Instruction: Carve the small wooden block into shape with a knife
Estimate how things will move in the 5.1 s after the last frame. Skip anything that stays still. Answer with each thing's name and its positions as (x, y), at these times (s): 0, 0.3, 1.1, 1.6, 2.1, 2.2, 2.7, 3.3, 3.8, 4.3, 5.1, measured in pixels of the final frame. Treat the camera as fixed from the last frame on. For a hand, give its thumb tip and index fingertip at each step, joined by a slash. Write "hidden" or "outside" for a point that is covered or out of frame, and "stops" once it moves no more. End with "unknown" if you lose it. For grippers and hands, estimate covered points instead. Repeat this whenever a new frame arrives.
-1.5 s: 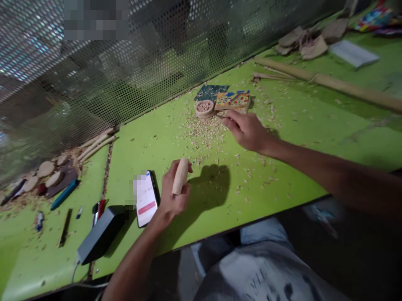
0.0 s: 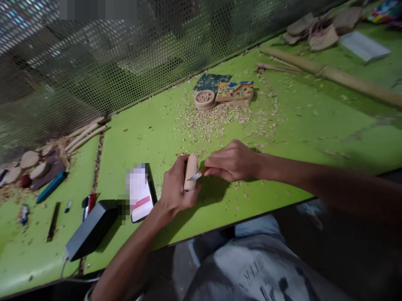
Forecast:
small pale wooden block: (191, 172) (189, 170) (180, 159) (184, 161) (187, 163) (187, 164) (187, 165) (185, 163) (181, 161) (176, 165) (180, 162)
small carving knife: (200, 174) (199, 164) (204, 159) (197, 164) (199, 163) (199, 162) (198, 162) (193, 166) (190, 164) (222, 104) (189, 166)
left hand: (196, 182)/(194, 161) (194, 180)/(195, 164) (186, 167)/(175, 148) (188, 170)/(181, 152) (190, 172)/(185, 153) (191, 172)/(186, 155) (190, 170)/(186, 157) (188, 171)/(183, 154) (184, 168)/(177, 152) (183, 174)/(177, 155) (184, 171)/(173, 153)
right hand: (206, 174)/(209, 168) (205, 167)/(206, 160) (211, 156)/(216, 159) (203, 158)/(206, 162) (203, 157)/(206, 160) (203, 156)/(206, 159) (200, 162)/(205, 160) (193, 171)/(198, 165) (190, 168)/(193, 163) (215, 116)/(214, 122) (189, 173)/(194, 168)

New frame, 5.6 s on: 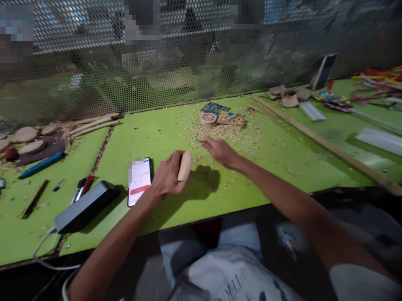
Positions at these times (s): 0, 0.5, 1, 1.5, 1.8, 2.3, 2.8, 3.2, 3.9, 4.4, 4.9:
small pale wooden block: (184, 166) (187, 166) (187, 168) (188, 169) (189, 167) (192, 158) (189, 163) (189, 164) (188, 163) (190, 164) (193, 166)
small carving knife: (203, 142) (199, 149) (210, 148) (212, 147) (206, 150) (206, 149) (202, 159) (200, 160) (198, 163) (200, 157) (198, 153)
left hand: (188, 171)/(185, 154) (195, 173)/(196, 167) (188, 174)/(199, 170) (191, 166)/(200, 170) (192, 165)/(195, 166) (201, 177)/(190, 146) (190, 172)/(187, 152) (191, 172)/(187, 153) (193, 171)/(186, 152) (190, 175)/(187, 151) (193, 177)/(189, 153)
right hand: (205, 143)/(206, 147) (196, 160)/(196, 158) (200, 153)/(203, 158) (202, 158)/(209, 161) (197, 158)/(201, 162) (196, 161)/(206, 162) (194, 169)/(199, 168) (193, 168)/(198, 168) (194, 168)/(204, 171) (194, 170)/(196, 169) (198, 173)/(193, 160)

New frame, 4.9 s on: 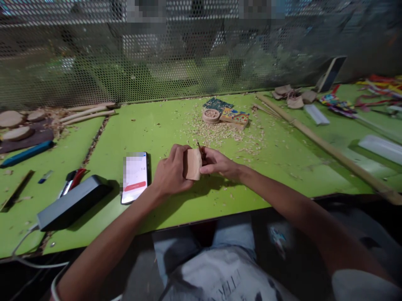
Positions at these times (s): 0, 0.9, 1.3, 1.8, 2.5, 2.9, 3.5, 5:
small pale wooden block: (193, 164) (194, 167) (190, 162) (190, 161) (188, 160) (184, 157) (183, 158) (180, 155)
small carving knife: (200, 150) (202, 149) (204, 147) (199, 149) (204, 144) (192, 165) (192, 168) (224, 130)
left hand: (193, 175)/(189, 150) (192, 177)/(192, 152) (192, 171)/(186, 149) (191, 171)/(185, 148) (188, 169)/(184, 146) (185, 167)/(183, 145) (183, 168)/(179, 143) (181, 166)/(181, 144)
right hand: (199, 172)/(194, 157) (201, 177)/(199, 156) (197, 171)/(205, 157) (195, 169)/(199, 160) (206, 150)/(202, 151) (197, 168)/(191, 166) (196, 170)/(194, 168) (222, 132)/(219, 132)

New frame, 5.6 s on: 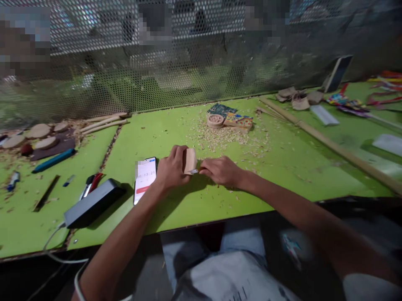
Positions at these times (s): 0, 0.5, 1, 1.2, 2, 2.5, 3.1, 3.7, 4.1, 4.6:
small pale wooden block: (190, 161) (191, 165) (191, 165) (192, 173) (193, 165) stops
small carving knife: (199, 171) (199, 171) (200, 169) (222, 133) (201, 169) (201, 168) (207, 154) (201, 171) (201, 169) (210, 148)
left hand: (190, 171)/(187, 150) (194, 173)/(195, 156) (193, 172)/(195, 157) (193, 176)/(196, 157) (191, 172)/(189, 150) (189, 177)/(190, 151) (191, 175)/(192, 153) stops
right hand: (199, 173)/(202, 170) (201, 174)/(202, 173) (202, 171)/(202, 170) (220, 141)/(218, 143) (204, 171)/(204, 170) (204, 171)/(204, 169) (211, 158)/(211, 158) (203, 173)/(204, 172) (204, 170)/(204, 168) (212, 152)/(213, 154)

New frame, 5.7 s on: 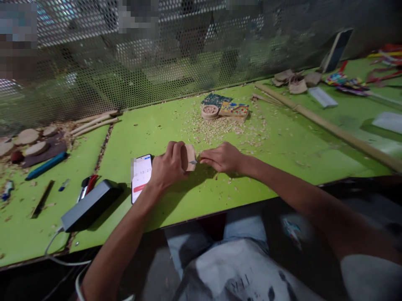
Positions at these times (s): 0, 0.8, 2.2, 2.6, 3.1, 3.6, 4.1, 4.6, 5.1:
small pale wooden block: (188, 157) (186, 158) (188, 163) (185, 160) (186, 161) (187, 160) (198, 168) (186, 160) (188, 162)
small carving knife: (197, 161) (196, 164) (226, 115) (197, 159) (195, 168) (195, 167) (230, 112) (196, 164) (196, 169)
left hand: (186, 169)/(182, 145) (187, 167)/(185, 146) (189, 170)/(189, 149) (187, 168)/(186, 147) (188, 169)/(186, 147) (187, 171)/(183, 147) (192, 178)/(193, 153) (186, 169)/(183, 146) (189, 171)/(187, 149)
right hand: (201, 162)/(202, 160) (199, 166)/(199, 165) (224, 122)/(223, 126) (200, 161)/(201, 158) (196, 171)/(199, 169) (197, 169)/(197, 167) (222, 119)/(222, 123) (197, 168)/(197, 168) (198, 172)/(199, 172)

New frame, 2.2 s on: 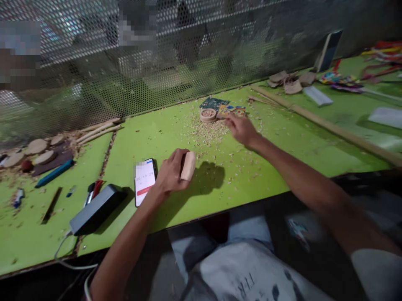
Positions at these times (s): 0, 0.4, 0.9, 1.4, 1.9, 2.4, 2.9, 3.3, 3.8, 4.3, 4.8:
small pale wooden block: (188, 166) (185, 163) (186, 164) (187, 163) (197, 170) (186, 163) stops
small carving knife: (223, 119) (197, 161) (195, 170) (194, 169) (226, 116) (196, 166) (196, 171) (197, 169) (198, 161) (195, 167) (197, 169)
left hand: (189, 172)/(188, 152) (187, 170)/(185, 150) (188, 172)/(186, 151) (187, 174)/(183, 150) (192, 180)/(193, 155) (186, 172)/(183, 150) (189, 174)/(187, 152) (190, 173)/(187, 152) (190, 175)/(191, 155) (190, 171)/(189, 153) (189, 171)/(186, 151)
right hand: (221, 125)/(221, 130) (199, 163)/(200, 161) (196, 173)/(198, 171) (196, 171)/(197, 170) (219, 123)/(219, 127) (196, 171)/(197, 170) (197, 174)/(199, 174) (199, 171)/(199, 171) (204, 154)/(204, 156) (197, 170)/(201, 170) (198, 172)/(200, 173)

